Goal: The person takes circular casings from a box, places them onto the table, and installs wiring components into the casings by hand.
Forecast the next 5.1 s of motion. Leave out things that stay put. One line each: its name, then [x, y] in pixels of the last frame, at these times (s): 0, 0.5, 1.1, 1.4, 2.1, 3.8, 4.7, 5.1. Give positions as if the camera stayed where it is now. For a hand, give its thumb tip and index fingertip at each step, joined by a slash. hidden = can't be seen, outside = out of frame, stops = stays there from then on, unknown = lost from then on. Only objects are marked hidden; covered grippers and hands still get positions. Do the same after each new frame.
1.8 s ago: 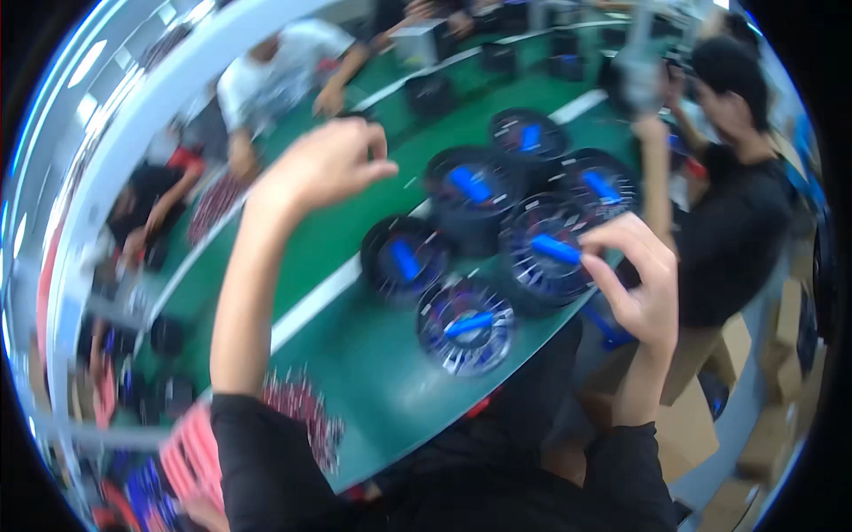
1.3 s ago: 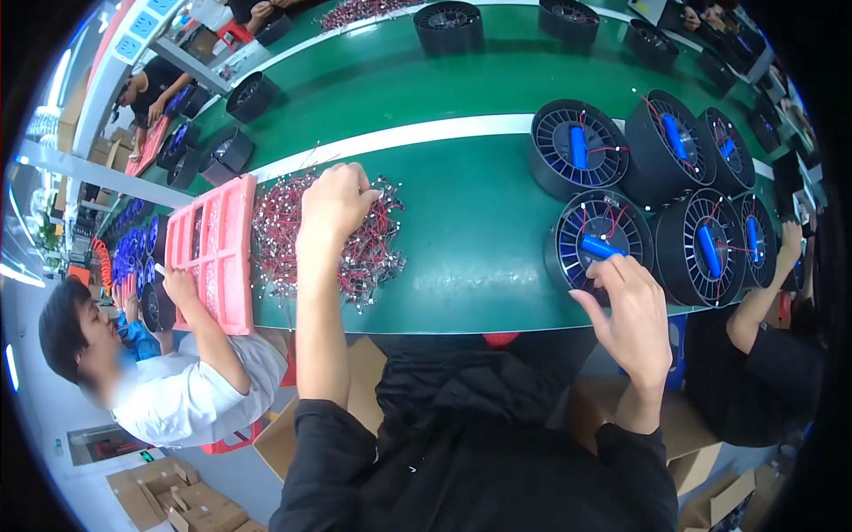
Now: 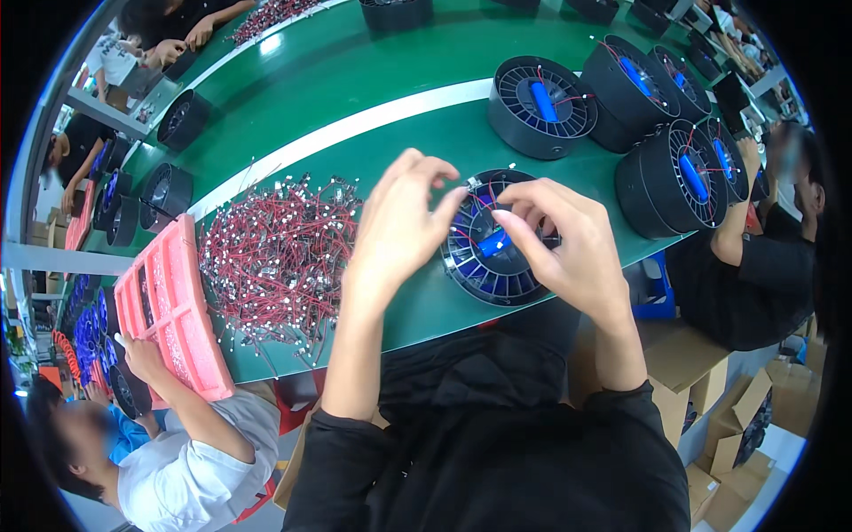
black round casing with blue battery: [503, 239] [507, 243] [510, 243] [500, 241] [619, 113] [670, 50] stops
black round casing with blue battery: [542, 106] [542, 106] [542, 106] [542, 106] [542, 106] [542, 106] [511, 195] [498, 231]
small circuit board with red wires: hidden hidden hidden hidden hidden hidden [306, 202] [277, 221]
left hand: [450, 190]/[442, 174] [459, 203]/[457, 191] [458, 199]/[457, 189] [448, 212]/[446, 206] [467, 216]/[476, 223] [378, 234]/[372, 236] [312, 209]/[306, 208] [295, 210]/[288, 209]
right hand: [507, 224]/[510, 203] [491, 216]/[492, 208] [488, 200]/[489, 193] [504, 288]/[497, 264] [689, 207]/[709, 198] [742, 132]/[741, 122] [565, 259]/[555, 248] [575, 253]/[556, 238]

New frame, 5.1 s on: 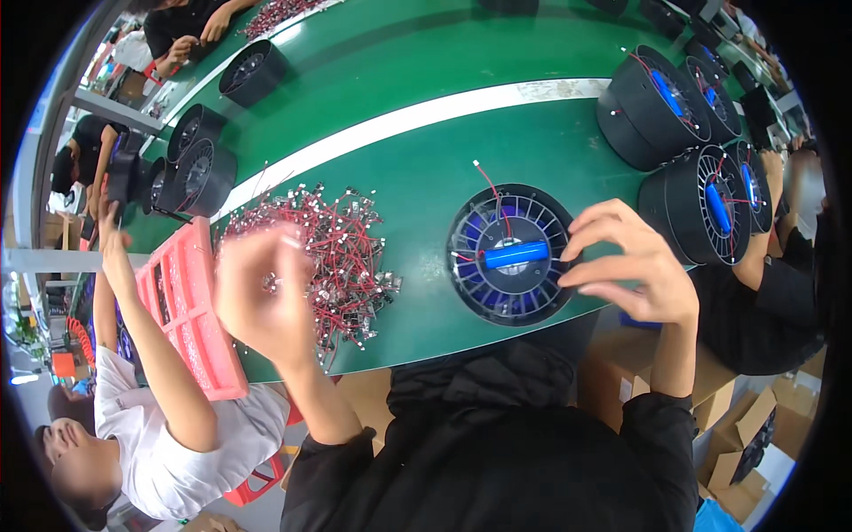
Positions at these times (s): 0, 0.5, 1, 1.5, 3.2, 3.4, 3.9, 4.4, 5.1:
small circuit board with red wires: [292, 242] [519, 290] [487, 279] [489, 287] [609, 324] [599, 333] [630, 321] [626, 333] [592, 360]
left hand: [310, 230]/[303, 230] [503, 305]/[507, 295] [492, 294]/[488, 271] [477, 286]/[479, 284] [666, 54]/[637, 55] [685, 22]/[659, 16] [687, 49]/[674, 46] unknown
right hand: [589, 284]/[571, 269] [508, 258]/[496, 265] [513, 280]/[505, 274] [521, 291]/[515, 279] [617, 336]/[616, 319] [613, 343]/[604, 334] [639, 332]/[631, 326] [635, 341]/[628, 334] [600, 369]/[596, 360]

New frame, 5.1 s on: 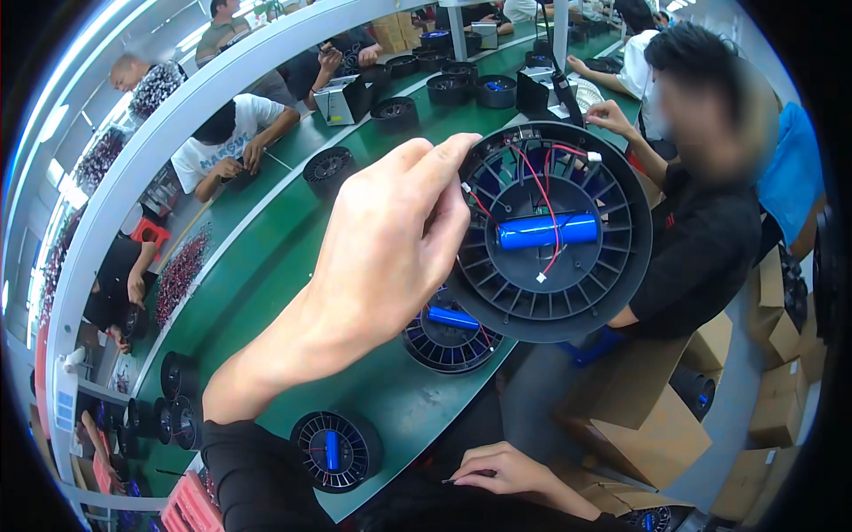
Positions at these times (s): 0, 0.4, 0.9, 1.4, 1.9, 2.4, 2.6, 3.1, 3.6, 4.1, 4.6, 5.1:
black round casing with blue battery: [549, 231] [525, 256] [510, 270] [423, 246] [268, 222] [265, 189] [269, 178] [266, 173] [236, 183] stops
small circuit board with red wires: [447, 481] [441, 481] [441, 474] [445, 463] [428, 453] [398, 440] [396, 431] [399, 430] [402, 428] [412, 424] [409, 417] [398, 415]
left hand: [446, 182]/[473, 137] [428, 220]/[449, 161] [418, 214]/[447, 168] [341, 210]/[356, 180] [242, 228]/[240, 237] [250, 190]/[250, 202] [263, 181]/[267, 191] [280, 168]/[281, 170] [250, 187]/[256, 191] [252, 185]/[255, 191] [298, 157]/[298, 164] [288, 181]/[283, 195]
right hand: [459, 484]/[454, 478] [453, 484]/[447, 478] [453, 477]/[448, 470] [457, 467]/[452, 463] [438, 457]/[436, 453] [407, 443]/[409, 439] [405, 436]/[407, 433] [406, 433]/[407, 430] [410, 430]/[409, 426] [419, 428]/[417, 422] [416, 420]/[414, 415] [408, 416]/[405, 414]

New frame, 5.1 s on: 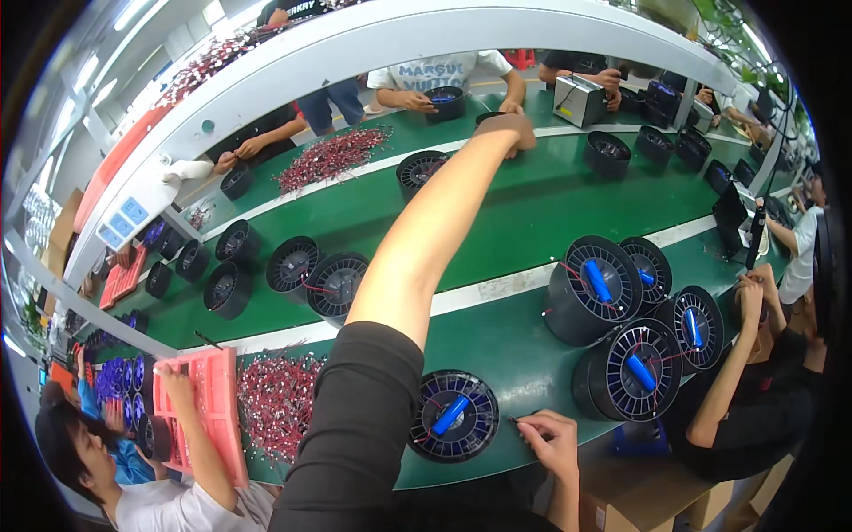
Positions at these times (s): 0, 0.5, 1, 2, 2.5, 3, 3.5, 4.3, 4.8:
black round casing with blue battery: [451, 415] [451, 415] [452, 412] [460, 414] [456, 418] [451, 416] [455, 415] [452, 411] [459, 394]
small circuit board with red wires: [514, 420] [508, 425] [470, 412] [423, 388] [422, 386] [421, 381] [421, 384] [418, 382] [433, 356]
left hand: [526, 146]/[513, 154] [424, 254]/[411, 246] [406, 410]/[397, 395] [416, 396]/[412, 387] [416, 394]/[411, 382] [417, 392]/[414, 382] [418, 392]/[413, 385] [418, 389]/[413, 382] [433, 359]/[427, 351]
right hand: [523, 426]/[521, 423] [515, 431]/[515, 428] [486, 415]/[481, 413] [434, 391]/[430, 385] [439, 395]/[440, 388] [437, 390]/[435, 383] [438, 415]/[434, 402] [428, 453]/[441, 410] [429, 435]/[435, 381]

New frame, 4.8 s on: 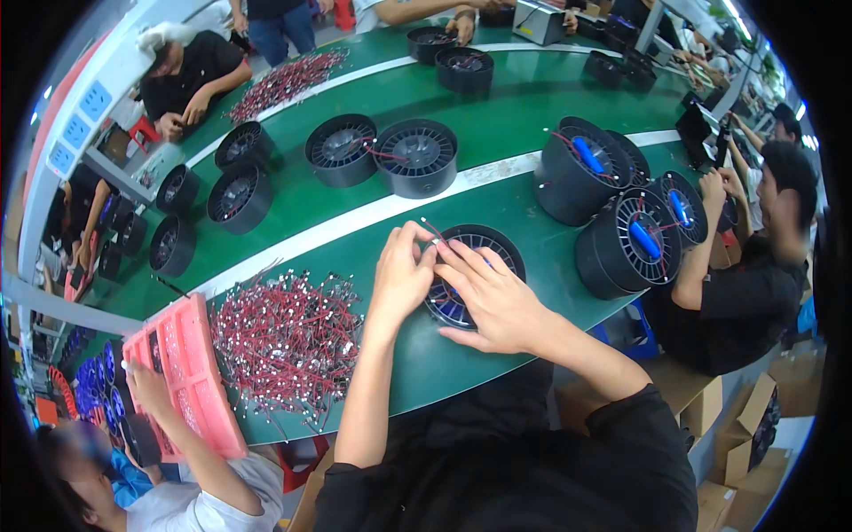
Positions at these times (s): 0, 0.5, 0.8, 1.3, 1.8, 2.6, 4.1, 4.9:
black round casing with blue battery: [473, 275] [498, 224] [496, 190] [462, 128] [467, 122] [503, 138] stops
black round casing with red wire: [417, 157] [441, 152] [414, 181] [442, 273] [443, 284] [441, 281] [475, 226] [457, 329]
black round casing with red wire: [342, 149] [342, 149] [342, 149] [342, 149] [342, 149] [342, 149] [399, 312] [378, 222]
left hand: [432, 249]/[424, 241] [430, 178]/[422, 166] [397, 199]/[392, 187] [413, 331]/[410, 322] [430, 346]/[427, 338] [328, 261]/[311, 264] [337, 297]/[339, 317] [349, 308]/[341, 301]
right hand: [444, 332]/[443, 266] [450, 257]/[463, 202] [453, 214]/[470, 166] [422, 140]/[440, 112] [433, 136]/[449, 106] [441, 336]/[441, 307] [492, 265]/[491, 257] [442, 388]/[439, 371]

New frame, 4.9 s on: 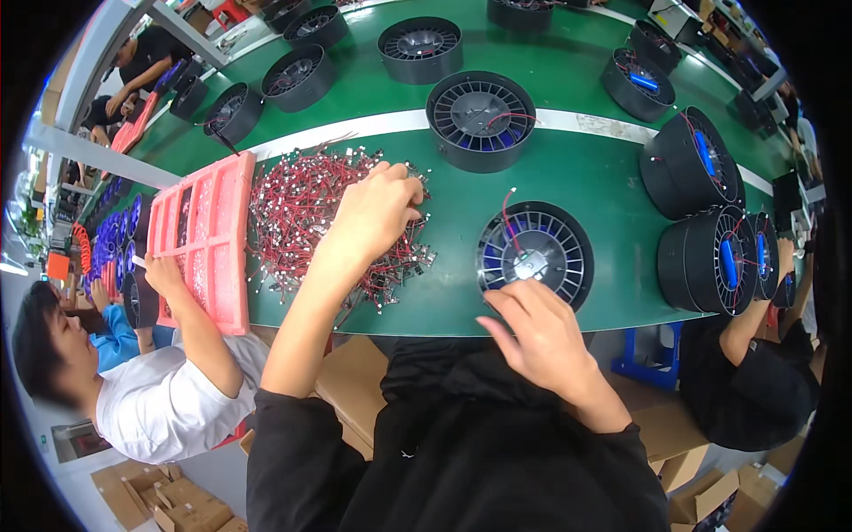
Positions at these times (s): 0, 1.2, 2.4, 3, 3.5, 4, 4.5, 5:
black round casing with red wire: [535, 258] [511, 266] [511, 266] [511, 266] [517, 278] [522, 278] stops
small circuit board with red wires: hidden [365, 151] [502, 322] [483, 242] [503, 240] stops
left hand: [416, 202]/[409, 192] [377, 168]/[372, 165] [489, 324]/[488, 322] [470, 248]/[467, 236] [491, 255]/[490, 235] [496, 249]/[498, 232] stops
right hand: [489, 320]/[495, 299] [484, 271]/[480, 243] [501, 330]/[507, 317] [499, 248]/[504, 246] [517, 240]/[518, 238] [522, 244]/[521, 235] [525, 250]/[520, 239] [517, 281]/[513, 253]

